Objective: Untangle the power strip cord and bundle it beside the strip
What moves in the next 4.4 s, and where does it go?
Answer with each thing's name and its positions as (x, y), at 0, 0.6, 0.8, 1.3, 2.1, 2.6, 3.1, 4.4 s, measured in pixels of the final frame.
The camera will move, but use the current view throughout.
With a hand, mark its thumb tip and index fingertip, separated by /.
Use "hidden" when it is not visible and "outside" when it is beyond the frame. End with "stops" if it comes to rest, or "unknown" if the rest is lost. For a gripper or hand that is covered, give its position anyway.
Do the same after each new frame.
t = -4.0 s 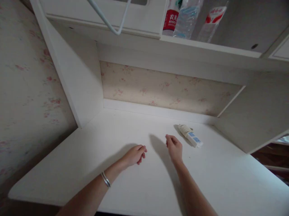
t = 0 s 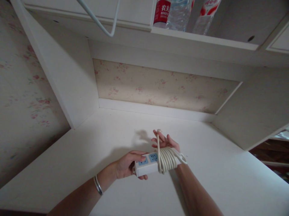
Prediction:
white power strip with blue sockets: (156, 162) (144, 140) (148, 149) (139, 139) (149, 156) (135, 133) (152, 165) (147, 156)
white power cord with plug: (168, 159) (152, 131) (159, 143) (150, 133) (162, 155) (144, 129) (166, 165) (159, 156)
left hand: (145, 159)/(154, 158) (138, 144)/(141, 139) (139, 149)/(147, 145) (134, 140)/(137, 137) (139, 153)/(148, 149) (129, 137)/(132, 132) (140, 159)/(151, 156) (135, 152)/(144, 149)
right hand: (168, 135)/(158, 133) (159, 137)/(159, 131) (159, 139)/(161, 131) (173, 132)/(175, 132) (165, 133)/(163, 133) (166, 135)/(166, 131) (155, 138)/(144, 138) (155, 143)/(155, 141)

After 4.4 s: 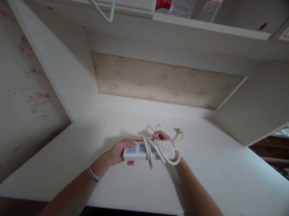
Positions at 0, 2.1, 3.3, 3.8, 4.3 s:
white power strip with blue sockets: (147, 151) (145, 167) (101, 127) hidden hidden
white power cord with plug: (159, 150) (157, 148) (156, 119) (140, 117) (147, 114)
left hand: (135, 146)/(144, 144) (133, 154)/(143, 154) (89, 122)/(94, 119) unknown
right hand: (155, 138)/(155, 136) (161, 131)/(161, 130) (189, 129)/(192, 128) (198, 127)/(201, 126) (191, 129)/(194, 127)

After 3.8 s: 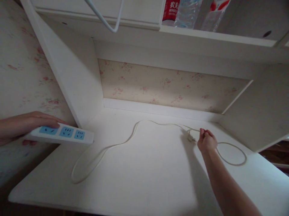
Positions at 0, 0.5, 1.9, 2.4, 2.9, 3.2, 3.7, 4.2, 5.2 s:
white power strip with blue sockets: hidden hidden (106, 126) (104, 127) (105, 126) (105, 126) (107, 124) (105, 119) (102, 122)
white power cord with plug: (144, 121) (151, 118) (159, 123) (159, 123) (163, 124) (163, 124) (163, 124) (161, 121) (152, 124)
right hand: (204, 132)/(207, 130) (198, 133)/(200, 131) (210, 145)/(211, 148) (212, 147)/(212, 148) (212, 146)/(211, 148) (212, 146)/(212, 148) (212, 146)/(211, 148) (199, 140)/(199, 139) (185, 136)/(186, 134)

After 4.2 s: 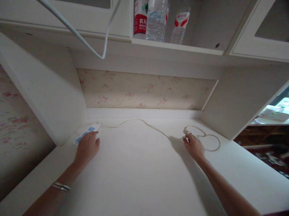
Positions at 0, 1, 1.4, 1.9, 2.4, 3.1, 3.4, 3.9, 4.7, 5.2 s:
white power cord with plug: (149, 125) (139, 130) (140, 129) (139, 134) (141, 135) (139, 136) (140, 136) (142, 136) (142, 137) (141, 144)
left hand: (99, 139)/(99, 133) (112, 140)/(113, 143) (117, 141)/(119, 143) (128, 149)/(125, 145) (129, 148)/(128, 149) (128, 148)/(122, 139) (129, 151)/(129, 150) (136, 153)/(136, 159) (133, 147)/(135, 150) (134, 148)/(135, 149)
right hand: (184, 139)/(184, 138) (171, 136)/(172, 135) (167, 144)/(167, 147) (163, 142)/(162, 140) (169, 145)/(171, 140) (159, 145)/(159, 143) (162, 138)/(163, 139) (162, 138)/(158, 143) (146, 147)/(142, 149) (132, 174)/(130, 170)

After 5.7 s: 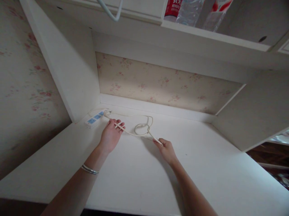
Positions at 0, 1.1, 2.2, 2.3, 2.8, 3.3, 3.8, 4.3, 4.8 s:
white power cord with plug: (144, 131) (150, 129) (148, 132) (148, 132) (148, 138) (149, 143) (150, 143) (148, 140) (144, 150)
left hand: (117, 119)/(118, 123) (125, 126)/(127, 125) (142, 143)/(143, 147) (141, 142)/(141, 144) (123, 131)/(123, 132) (117, 131)/(117, 131) (127, 133)/(127, 132) (130, 131)/(129, 130) (129, 129)/(131, 126)
right hand: (152, 141)/(157, 150) (176, 132)/(173, 134) (145, 151)/(143, 136) (148, 150)/(144, 137) (205, 163)/(201, 167) unknown

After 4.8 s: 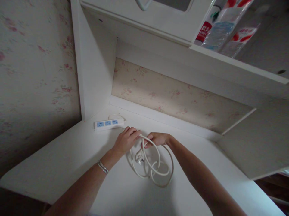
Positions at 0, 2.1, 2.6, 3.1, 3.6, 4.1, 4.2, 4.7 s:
white power cord with plug: (153, 161) (175, 153) (173, 150) (167, 149) (163, 147) (149, 146) (148, 148) (154, 153)
left hand: (139, 136)/(141, 134) (148, 144)/(143, 149) (142, 137)/(137, 141) (138, 133)/(134, 139) (138, 132)/(138, 138) (140, 136)/(142, 134) (141, 137)/(141, 138) (142, 145)/(143, 148)

